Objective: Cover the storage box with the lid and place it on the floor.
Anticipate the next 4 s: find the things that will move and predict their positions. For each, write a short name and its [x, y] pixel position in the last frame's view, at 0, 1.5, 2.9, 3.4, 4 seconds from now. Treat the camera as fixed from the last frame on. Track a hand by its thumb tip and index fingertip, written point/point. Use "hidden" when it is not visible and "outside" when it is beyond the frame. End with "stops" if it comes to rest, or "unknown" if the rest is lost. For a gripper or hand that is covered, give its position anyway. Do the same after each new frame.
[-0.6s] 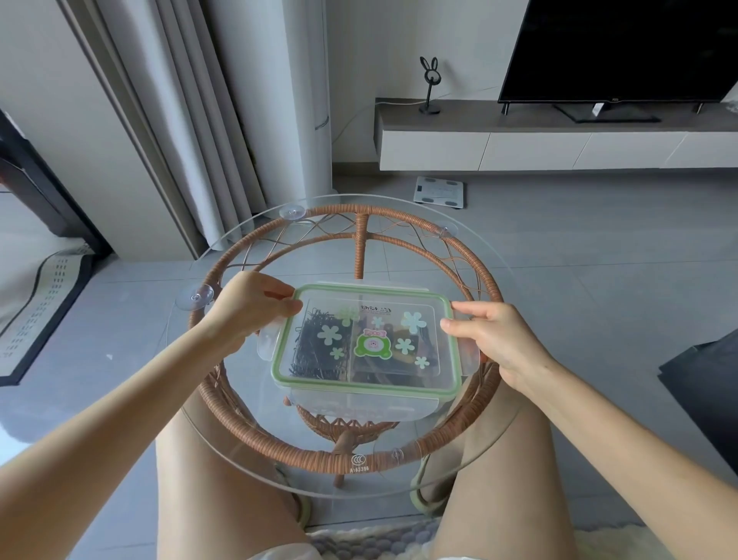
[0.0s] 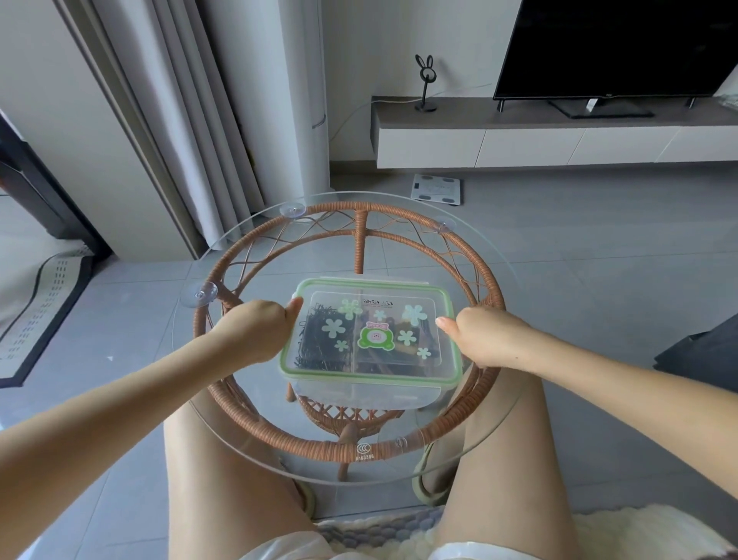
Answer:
clear storage box with green-rimmed lid: [371, 337] [325, 321] [105, 466] [278, 416] [350, 357]
left hand: [303, 294]/[273, 339] [278, 301]/[261, 347] [40, 478]/[9, 497] [236, 433]/[234, 436] [329, 368]/[321, 365]
right hand: [434, 309]/[471, 349] [364, 312]/[369, 352] [352, 301]/[359, 274] [355, 297]/[360, 272] [392, 272]/[405, 255]

